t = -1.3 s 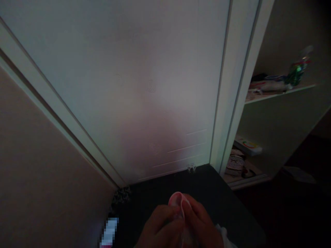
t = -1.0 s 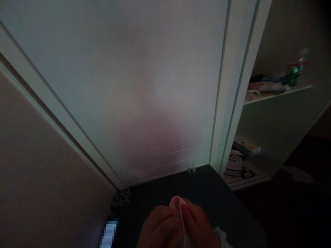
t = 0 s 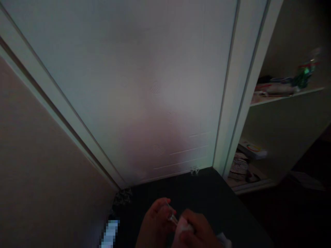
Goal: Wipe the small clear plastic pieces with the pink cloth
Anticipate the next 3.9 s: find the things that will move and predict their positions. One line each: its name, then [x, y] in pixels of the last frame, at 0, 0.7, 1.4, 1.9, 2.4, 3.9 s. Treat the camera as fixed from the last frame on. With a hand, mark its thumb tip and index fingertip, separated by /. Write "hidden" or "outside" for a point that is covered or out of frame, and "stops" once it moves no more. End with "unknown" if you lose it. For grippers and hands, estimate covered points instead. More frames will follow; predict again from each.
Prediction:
pink and white striped cloth: [183, 231] [183, 220] [188, 216] [189, 212] [176, 196] [177, 202]
small clear stemmed cup: [171, 216] [162, 205] [181, 225] [178, 212] [173, 207] hidden
left hand: [169, 206]/[168, 202] [165, 205]/[165, 195] [186, 235]/[187, 214] [181, 217]/[181, 213] [178, 213]/[179, 207] unknown
right hand: [178, 233]/[178, 235] [188, 207]/[180, 223] [190, 194]/[186, 209] [196, 195]/[188, 209] [180, 204]/[174, 197] [180, 211]/[182, 200]

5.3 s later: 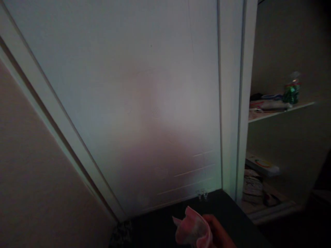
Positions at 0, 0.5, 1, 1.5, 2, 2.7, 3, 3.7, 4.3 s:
pink and white striped cloth: hidden [197, 228] [189, 236] [184, 240] outside [197, 246] outside [181, 245] [171, 245]
small clear stemmed cup: hidden hidden hidden hidden [166, 243] [170, 241] [174, 246] [173, 244] outside

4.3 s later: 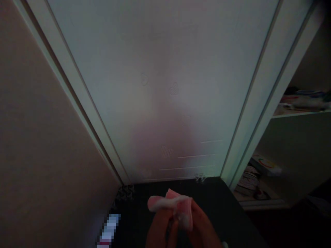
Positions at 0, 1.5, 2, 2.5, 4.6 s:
pink and white striped cloth: [175, 205] [183, 239] [178, 221] [182, 226] [181, 223]
small clear stemmed cup: [177, 218] [175, 234] [174, 227] [175, 221] hidden
left hand: [176, 223]/[178, 212] [169, 246]/[170, 235] [168, 217]/[172, 228] [168, 235]/[170, 217] [167, 217]/[171, 231]
right hand: [185, 208]/[176, 202] [186, 236]/[184, 231] [183, 234]/[184, 225] [184, 222]/[181, 216] [185, 229]/[184, 219]

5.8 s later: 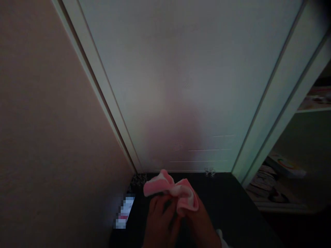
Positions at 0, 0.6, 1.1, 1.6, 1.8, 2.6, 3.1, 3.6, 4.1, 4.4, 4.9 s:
pink and white striped cloth: hidden [186, 206] [182, 202] [196, 195] [183, 206] [180, 225] [184, 210] [192, 190] [187, 193] [189, 194] [192, 201]
small clear stemmed cup: hidden hidden [173, 201] [177, 200] [175, 205] [171, 208] [180, 213] [191, 205] [194, 207] [192, 207] [189, 206]
left hand: [176, 211]/[179, 200] [175, 209]/[179, 204] [172, 200]/[171, 200] [170, 201]/[170, 202] [173, 208]/[173, 209] [173, 215]/[168, 201] [186, 219]/[183, 205] [194, 216]/[190, 205] [199, 218]/[200, 209] [198, 217]/[201, 210] [191, 209]/[191, 202]

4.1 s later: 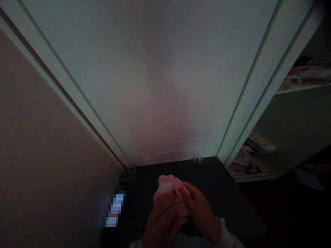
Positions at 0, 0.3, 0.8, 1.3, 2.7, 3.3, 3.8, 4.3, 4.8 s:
pink and white striped cloth: [171, 190] [173, 191] [177, 198] [177, 189] [184, 204] [185, 210] [175, 225] [180, 242] [187, 244]
small clear stemmed cup: [177, 207] [175, 206] [172, 205] [163, 194] [178, 208] [180, 209] [170, 215] [173, 231] [176, 227]
left hand: [182, 217]/[183, 208] [182, 215]/[184, 208] [175, 208]/[175, 201] [164, 198]/[159, 186] [177, 215]/[177, 206] [177, 219]/[175, 206] [165, 219]/[164, 209] [170, 236]/[173, 221] [169, 231]/[170, 214]
right hand: [178, 188]/[173, 186] [177, 187]/[172, 187] [175, 189]/[174, 191] [187, 182]/[182, 183] [185, 189]/[184, 201] [190, 191]/[187, 197] [183, 218]/[175, 206] [181, 233]/[185, 227] [182, 227]/[189, 223]

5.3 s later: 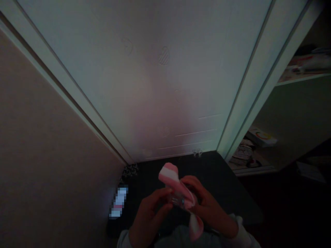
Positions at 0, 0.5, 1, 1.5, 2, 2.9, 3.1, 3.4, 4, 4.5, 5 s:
pink and white striped cloth: [182, 195] [184, 195] [183, 203] [168, 211] [161, 214] [153, 194] [149, 196] [150, 199] [154, 190] [151, 187] [158, 189]
small clear stemmed cup: [177, 200] [176, 193] [174, 197] [160, 201] [151, 199] [142, 185] [141, 186] [143, 187] [146, 180] [145, 178] [147, 180]
left hand: [171, 204]/[173, 192] [172, 195]/[173, 186] [170, 185]/[172, 194] [155, 198]/[156, 195] [147, 199]/[150, 193] [139, 177]/[146, 183] [137, 183]/[143, 184] [139, 188]/[143, 186] [142, 185]/[148, 170] [141, 173]/[147, 175] [142, 184]/[146, 180]
right hand: [184, 204]/[178, 184] [184, 196]/[183, 193] [181, 202]/[175, 193] [166, 203]/[161, 202] [160, 200]/[156, 199] [155, 191]/[151, 190] [153, 191]/[148, 189] [150, 188]/[151, 187] [152, 181]/[154, 182] [149, 177]/[150, 178] [152, 180]/[158, 177]

